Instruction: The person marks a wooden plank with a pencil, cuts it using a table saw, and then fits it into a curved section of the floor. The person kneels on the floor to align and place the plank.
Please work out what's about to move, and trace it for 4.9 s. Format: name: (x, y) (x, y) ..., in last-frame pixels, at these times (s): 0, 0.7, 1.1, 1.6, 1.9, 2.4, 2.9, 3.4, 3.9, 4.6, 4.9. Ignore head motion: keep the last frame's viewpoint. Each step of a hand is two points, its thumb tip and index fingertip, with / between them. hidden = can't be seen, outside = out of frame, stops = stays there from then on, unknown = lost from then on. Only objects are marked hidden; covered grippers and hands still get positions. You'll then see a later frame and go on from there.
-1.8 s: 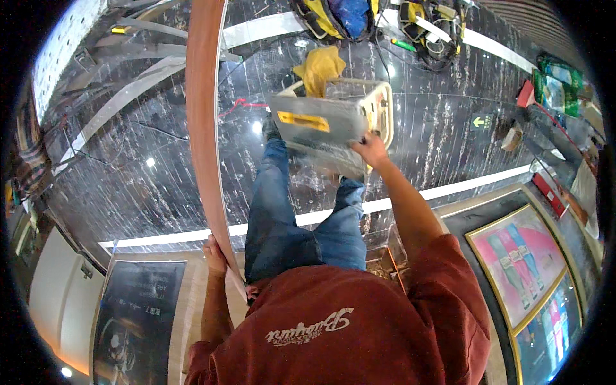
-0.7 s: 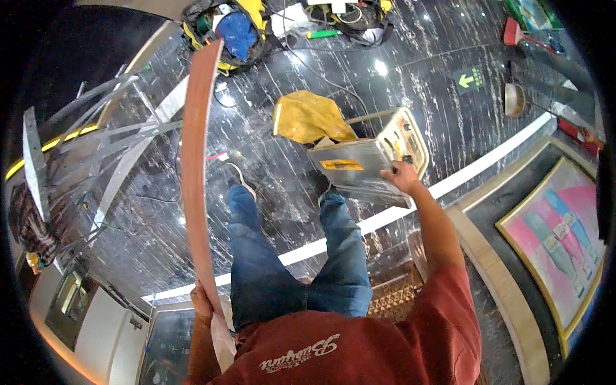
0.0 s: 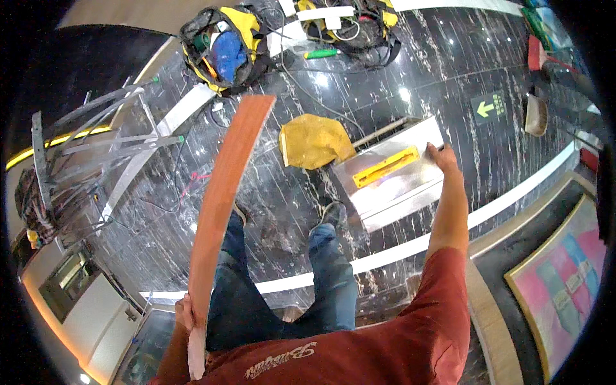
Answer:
long reddish-brown wooden plank: (216, 212) (247, 146) (275, 115) (292, 114) (295, 119) (338, 137) (346, 164) (294, 208) (313, 175) (417, 117) (409, 124)
left hand: (187, 295)/(197, 299) (189, 224)/(196, 237) (195, 173)/(200, 184) (239, 168)/(236, 151) (237, 188)/(231, 174) (291, 169)/(286, 158) (307, 177)/(303, 172) (228, 245)/(220, 229) (278, 196)/(276, 171) (399, 127)/(399, 104) (424, 122)/(429, 112)
right hand: (428, 144)/(444, 147) (273, 324)/(279, 323) (238, 336)/(242, 342) (466, 161)/(473, 164) (451, 141)/(451, 148) (468, 181)/(466, 176) (294, 195)/(301, 180) (325, 204)/(322, 195) (392, 210)/(398, 213) (395, 212)/(400, 216) (396, 212)/(401, 217)

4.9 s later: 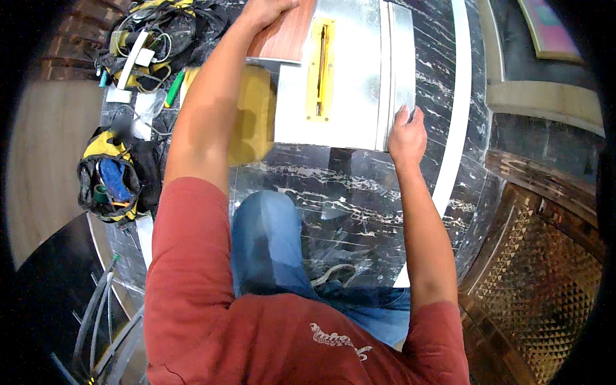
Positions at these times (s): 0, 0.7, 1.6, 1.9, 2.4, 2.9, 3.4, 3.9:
long reddish-brown wooden plank: (294, 21) (296, 23) (300, 24) (300, 24) (301, 25) (300, 26) (298, 30) (302, 32)

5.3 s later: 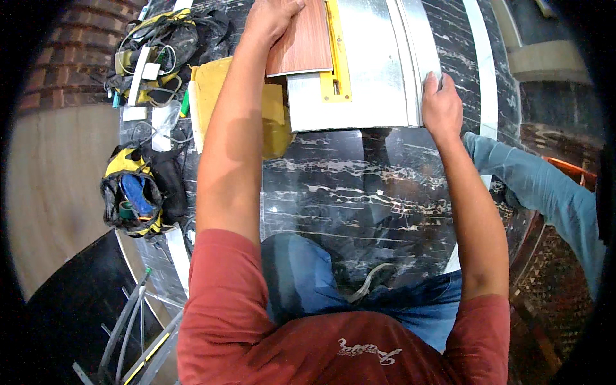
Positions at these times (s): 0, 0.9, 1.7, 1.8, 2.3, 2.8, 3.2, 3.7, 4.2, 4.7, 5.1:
long reddish-brown wooden plank: (308, 24) (300, 22) (299, 29) (299, 30) (298, 25) (298, 31) (299, 33) (302, 45) (303, 54) (301, 56) (304, 60)
left hand: (302, 2)/(287, 0) (305, 29)/(273, 25) (310, 52)/(281, 44) (311, 54)/(282, 45) (310, 55)/(278, 45) (311, 64)/(280, 54) (301, 48)/(276, 41) (303, 39)/(281, 33) (304, 54)/(282, 46) (300, 48)/(277, 40) (300, 42)/(277, 38)
right hand: (430, 75)/(440, 78) (431, 74)/(443, 76) (431, 73)/(444, 75) (431, 73)/(444, 75) (441, 86)/(451, 77) (336, 123)/(326, 133) (331, 129)/(324, 139) (333, 139)/(327, 150) (335, 158)/(329, 167) (337, 169)/(330, 178) (338, 176)/(331, 182)

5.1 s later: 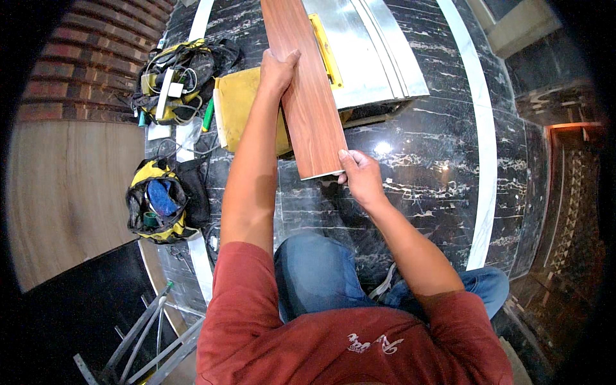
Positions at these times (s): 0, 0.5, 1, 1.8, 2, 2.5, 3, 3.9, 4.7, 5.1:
long reddish-brown wooden plank: (300, 64) (304, 78) (303, 73) (309, 91) (307, 87) (307, 94) (313, 102) (313, 112) (315, 120) (315, 118)
left hand: (296, 52)/(278, 53) (302, 63)/(286, 61) (295, 47)/(282, 48) (301, 64)/(285, 63) (297, 59)/(283, 58) (296, 55)/(283, 55) (299, 65)/(284, 63) (301, 60)/(286, 59) (303, 66)/(289, 64) (298, 53)/(286, 55)
right hand: (341, 152)/(336, 162) (345, 169)/(341, 180) (346, 173)/(344, 186) (353, 198)/(353, 212) (352, 200)/(351, 211) (356, 211)/(353, 221) (359, 224)/(357, 236) (364, 239)/(361, 244) (356, 198)/(353, 196) (357, 202)/(353, 200)

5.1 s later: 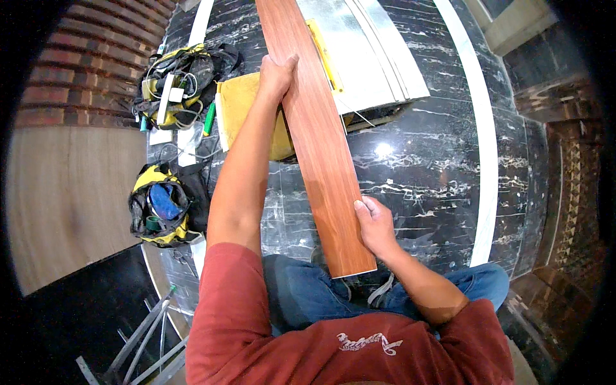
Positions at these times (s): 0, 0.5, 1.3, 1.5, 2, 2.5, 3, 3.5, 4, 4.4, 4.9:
long reddish-brown wooden plank: (314, 121) (316, 132) (309, 112) (313, 105) (309, 100) (309, 101) (311, 103) (313, 108) stops
left hand: (296, 57)/(285, 59) (301, 70)/(287, 69) (295, 61)/(280, 64) (300, 64)/(284, 66) (300, 68)/(283, 69) (300, 72)/(282, 74) (302, 75)/(285, 78) (304, 83)/(286, 83) (293, 59)/(276, 62) (296, 58)/(275, 61) (297, 64)/(277, 67)
right hand: (357, 203)/(354, 202) (362, 220)/(358, 219) (365, 169)/(370, 169) (349, 138)/(357, 148) (340, 133)/(338, 147) (341, 141)/(339, 154) (343, 148)/(342, 161) (345, 157)/(345, 170) (346, 160)/(344, 171) (349, 168)/(346, 179) (352, 176)/(352, 189)

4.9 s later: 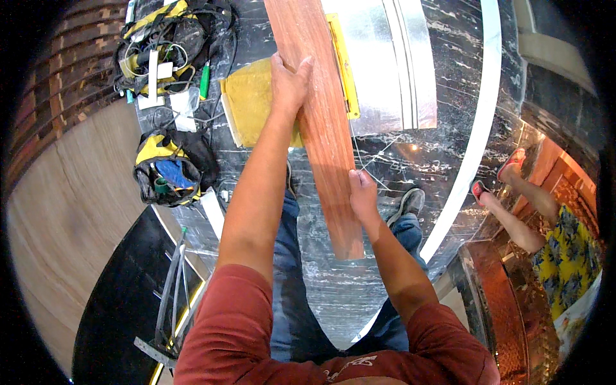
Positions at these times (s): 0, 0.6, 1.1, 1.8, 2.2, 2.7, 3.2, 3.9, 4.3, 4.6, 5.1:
long reddish-brown wooden plank: (321, 110) (323, 107) (325, 108) (323, 111) (324, 116) (321, 110) (323, 113) (327, 115) (323, 120) (325, 121) (326, 125)
left hand: (311, 59)/(286, 53) (312, 67)/(288, 58) (315, 77)/(293, 70) (311, 54)/(287, 48) (314, 64)/(290, 57) (312, 49)/(289, 44) (311, 57)/(288, 51) (315, 73)/(295, 69) (309, 48)/(287, 46) (310, 56)/(289, 54) (315, 69)/(293, 65)
right hand: (352, 172)/(350, 178) (349, 153)/(345, 158) (349, 162)/(347, 169) (352, 171)/(352, 178) (353, 179)/(351, 183) (353, 173)/(352, 177) (350, 157)/(346, 164) (352, 170)/(350, 176) (353, 172)/(349, 176) (354, 177)/(352, 180) (355, 186)/(354, 192)

